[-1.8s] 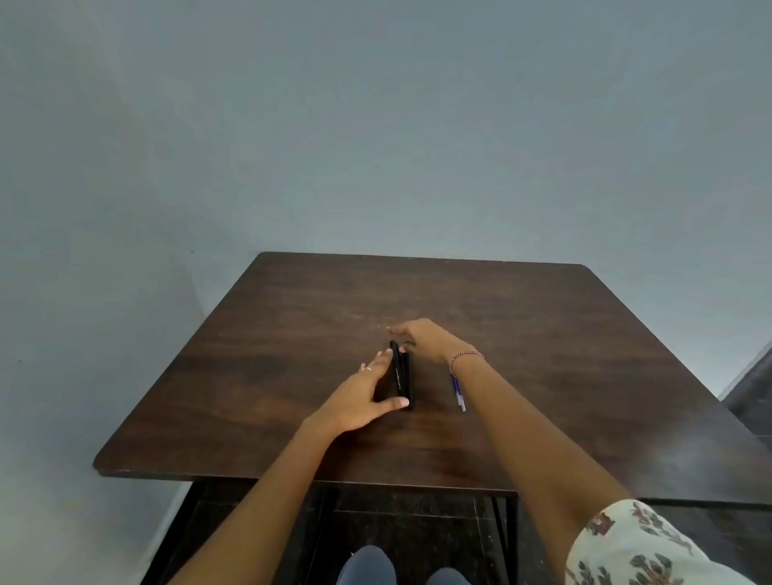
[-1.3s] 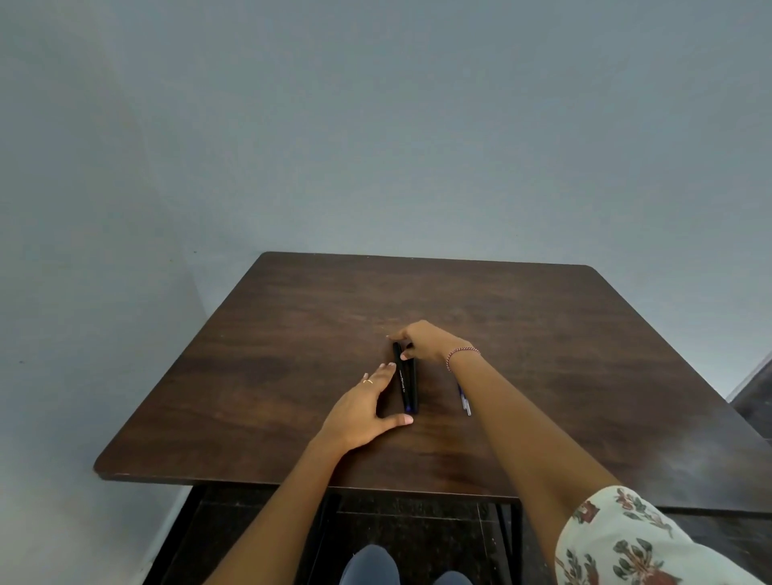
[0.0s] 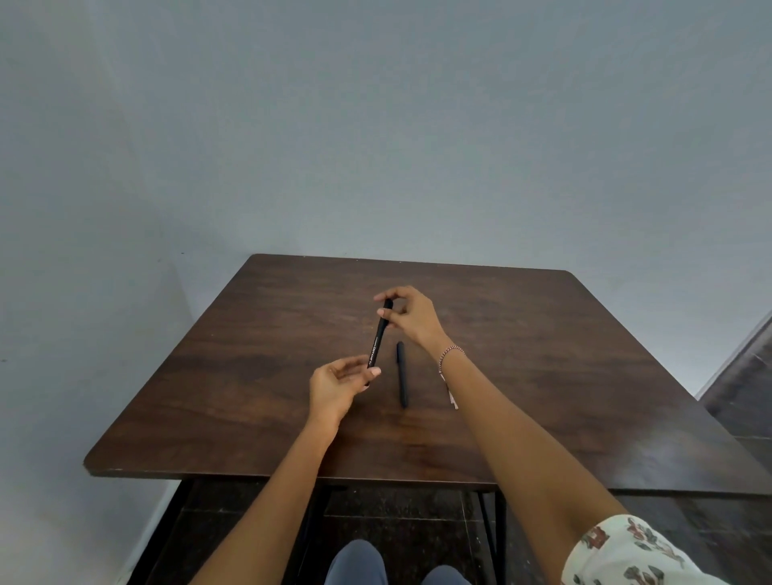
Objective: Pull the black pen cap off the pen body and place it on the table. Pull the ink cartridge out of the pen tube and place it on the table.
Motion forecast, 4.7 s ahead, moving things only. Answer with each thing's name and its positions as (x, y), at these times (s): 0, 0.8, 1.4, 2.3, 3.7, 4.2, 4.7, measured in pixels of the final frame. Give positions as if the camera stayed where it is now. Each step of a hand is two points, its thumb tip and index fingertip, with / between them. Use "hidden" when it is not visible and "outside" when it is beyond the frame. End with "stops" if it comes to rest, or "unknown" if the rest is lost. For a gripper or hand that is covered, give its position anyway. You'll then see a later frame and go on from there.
black pen tube: (375, 349) (358, 381) (353, 394) (358, 398) (357, 402) (363, 390) (367, 387)
black pen cap: (386, 311) (365, 332) (353, 343) (347, 344) (313, 338) (339, 348) (339, 354)
black and blue pen tip section: hidden hidden hidden hidden (335, 361) (355, 343) (368, 339)
left hand: (376, 374)/(366, 358) (315, 350)/(327, 360) (354, 343)/(362, 334) (349, 347)/(358, 343) (316, 338)/(320, 331) (340, 354)/(328, 341) (340, 350)/(333, 345)
right hand: (380, 313)/(378, 302) (356, 357)/(351, 348) (342, 373)/(343, 370) (347, 374)/(339, 377) (346, 376)/(332, 383) (358, 364)/(346, 364) (369, 360)/(353, 361)

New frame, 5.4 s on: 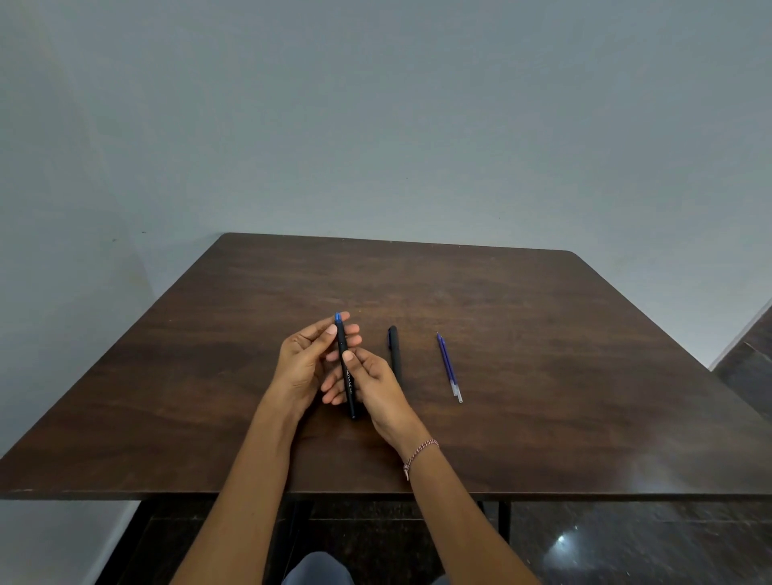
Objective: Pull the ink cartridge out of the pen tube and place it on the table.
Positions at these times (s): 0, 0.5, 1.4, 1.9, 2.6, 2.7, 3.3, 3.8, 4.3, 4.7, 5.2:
black pen tube: (349, 386) (348, 387) (346, 386) (348, 385) (347, 385) (347, 386) (349, 384) (340, 382) (336, 382) stops
left hand: (336, 329)/(346, 315) (336, 333)/(336, 321) (332, 331)/(337, 310) (332, 326)/(339, 313) (336, 330)/(342, 320) (335, 327)/(340, 322) (324, 321)/(337, 303) (332, 327)/(333, 307) (324, 324)/(336, 303) (325, 319)/(327, 297) (335, 327)/(329, 297)
right hand: (345, 351)/(326, 359) (341, 355)/(328, 366) (339, 354)/(328, 363) (342, 353)/(331, 360) (337, 354)/(328, 360) (337, 354)/(327, 360) (343, 352)/(324, 360) (342, 359)/(319, 355) (332, 363)/(324, 354) (319, 372)/(325, 354) (320, 370)/(327, 350)

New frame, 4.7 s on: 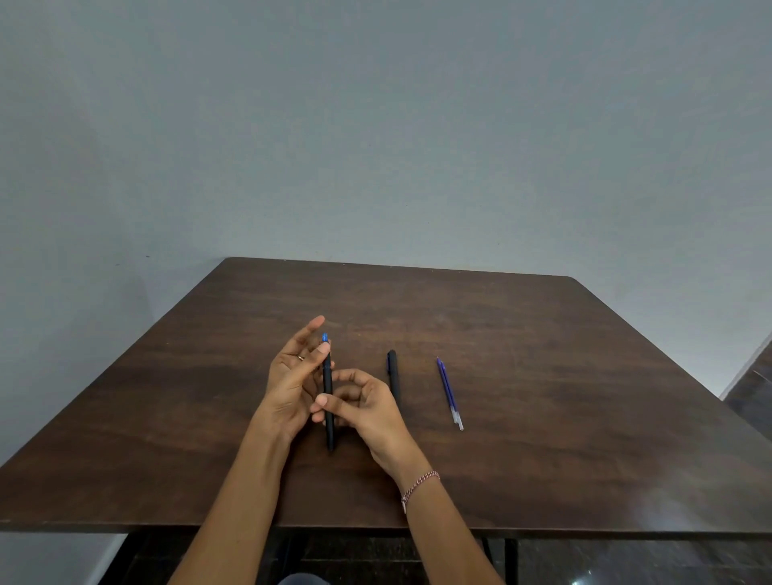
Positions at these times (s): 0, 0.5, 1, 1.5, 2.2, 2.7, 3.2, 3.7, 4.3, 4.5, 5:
black and blue pen tip section: (326, 351) (328, 348) (335, 344) (330, 346) (324, 348) (299, 344) (271, 358) hidden hidden hidden hidden
dark ink cartridge: hidden hidden hidden hidden hidden hidden (313, 360) (320, 353) (329, 350) (329, 350) (313, 355)
left hand: (322, 342)/(325, 320) (332, 351)/(327, 320) (334, 351)/(332, 322) (327, 346)/(332, 328) (320, 346)/(319, 323) (299, 338)/(292, 324) (281, 360)/(266, 345) (288, 365)/(272, 352) (322, 342)/(323, 341) (330, 348)/(329, 345) (311, 343)/(308, 336)
right hand: (316, 397)/(322, 378) (316, 395)/(324, 374) (323, 390)/(334, 363) (319, 392)/(326, 365) (314, 397)/(324, 365) (306, 409)/(313, 379) (309, 404)/(317, 373) (314, 399)/(321, 367) (318, 393)/(329, 375) (320, 393)/(328, 374) (313, 400)/(320, 380)

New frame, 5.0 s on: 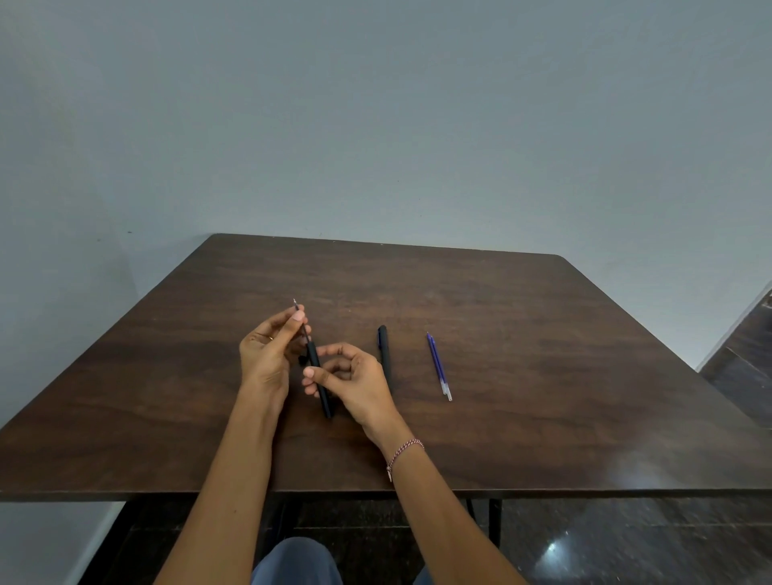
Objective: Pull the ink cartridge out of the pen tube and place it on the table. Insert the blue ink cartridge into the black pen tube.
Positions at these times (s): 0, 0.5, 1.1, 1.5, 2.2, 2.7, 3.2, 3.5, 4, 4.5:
black pen tube: (321, 381) (321, 386) (321, 382) (321, 383) (327, 370) (365, 329) (372, 331) (358, 335) stops
dark ink cartridge: (304, 328) (288, 328) (245, 343) (258, 330) (251, 345) (246, 357) stops
left hand: (302, 317)/(298, 311) (278, 304)/(274, 298) (248, 308)/(242, 304) (259, 333)/(252, 333) (283, 300)/(276, 301) (349, 337)/(350, 330) (367, 352)/(365, 328) (361, 348)/(356, 327) stops
right hand: (304, 373)/(312, 353) (304, 376)/(310, 358) (306, 372)/(313, 353) (304, 372)/(312, 353) (314, 359)/(324, 350) (359, 334)/(369, 328) (366, 331)/(376, 326) (367, 327)/(369, 322) (441, 345)/(445, 345) (434, 354)/(442, 350)

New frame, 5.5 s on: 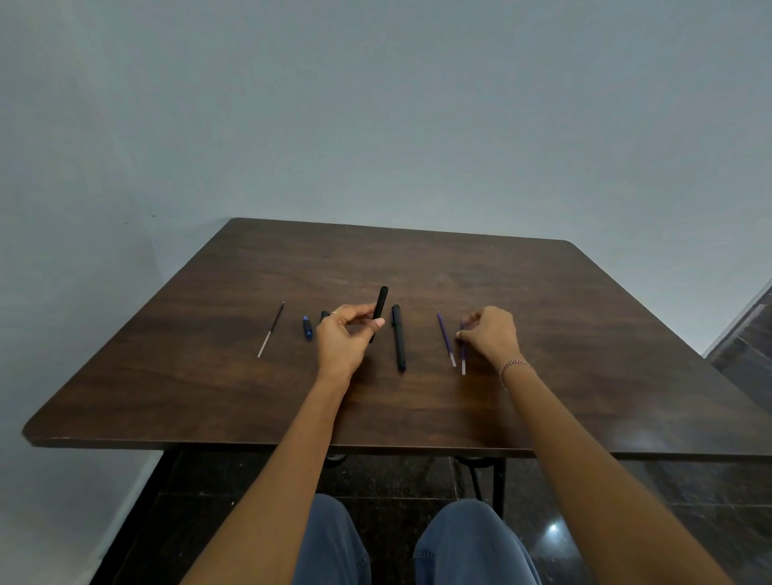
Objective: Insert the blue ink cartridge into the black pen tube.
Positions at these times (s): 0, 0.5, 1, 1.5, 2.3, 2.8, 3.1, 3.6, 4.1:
black pen tube: (378, 312) (379, 313) (382, 321) (393, 326) stops
blue ink cartridge: (463, 347) (481, 350) (461, 317) (464, 303) (433, 308) (425, 309) (422, 308) (423, 305) (419, 298)
left hand: (380, 321)/(374, 305) (381, 323)/(377, 306) (383, 328)/(384, 312) (389, 333)/(393, 318) stops
right hand: (462, 333)/(467, 329) (474, 326)/(475, 335) (467, 305)/(470, 292) (474, 299)/(485, 291) (444, 304)/(469, 283) (440, 302)/(449, 296) (452, 303)/(446, 294) (449, 305)/(446, 284) (439, 308)/(447, 277)

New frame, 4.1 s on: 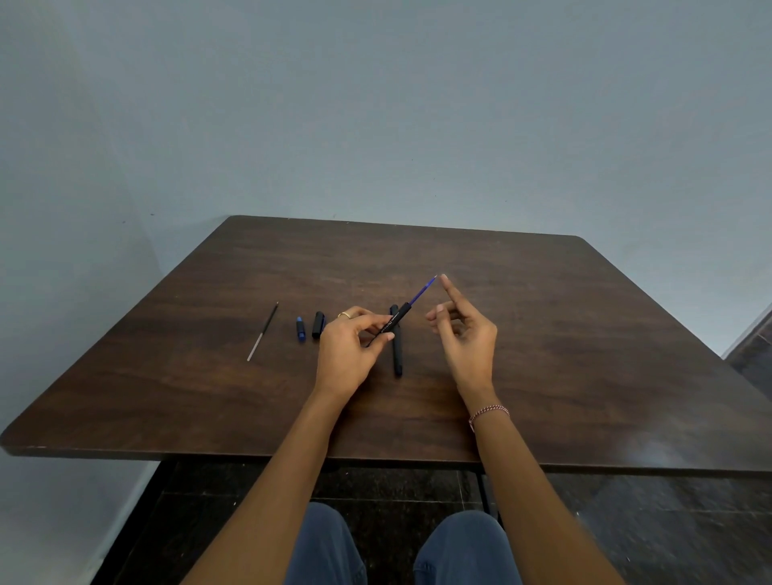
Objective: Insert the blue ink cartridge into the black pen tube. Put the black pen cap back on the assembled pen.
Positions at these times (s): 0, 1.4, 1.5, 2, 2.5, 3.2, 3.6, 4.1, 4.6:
black pen tube: (390, 324) (289, 305) (287, 305) (288, 303) (316, 309) (346, 320) (388, 324) stops
black and blue pen tip section: (300, 329) (300, 329) (300, 329) (333, 311) (368, 292) (464, 298) (467, 289) (468, 285) (449, 290)
blue ink cartridge: (414, 300) (286, 268) (286, 269) (287, 267) (322, 275) (362, 290) (419, 301) stops
left hand: (389, 336)/(389, 316) (297, 313)/(280, 296) (295, 314)/(278, 298) (295, 315)/(280, 298) (319, 322)/(310, 306) (350, 334)/(348, 315) (390, 330)/(393, 312) stops
right hand: (438, 310)/(447, 276) (360, 302)/(351, 290) (327, 309)/(320, 298) (301, 310)/(304, 305) (366, 282)/(365, 273) (467, 291)/(476, 282) (473, 286)/(482, 278) (474, 283)/(485, 273) (455, 288)/(464, 277)

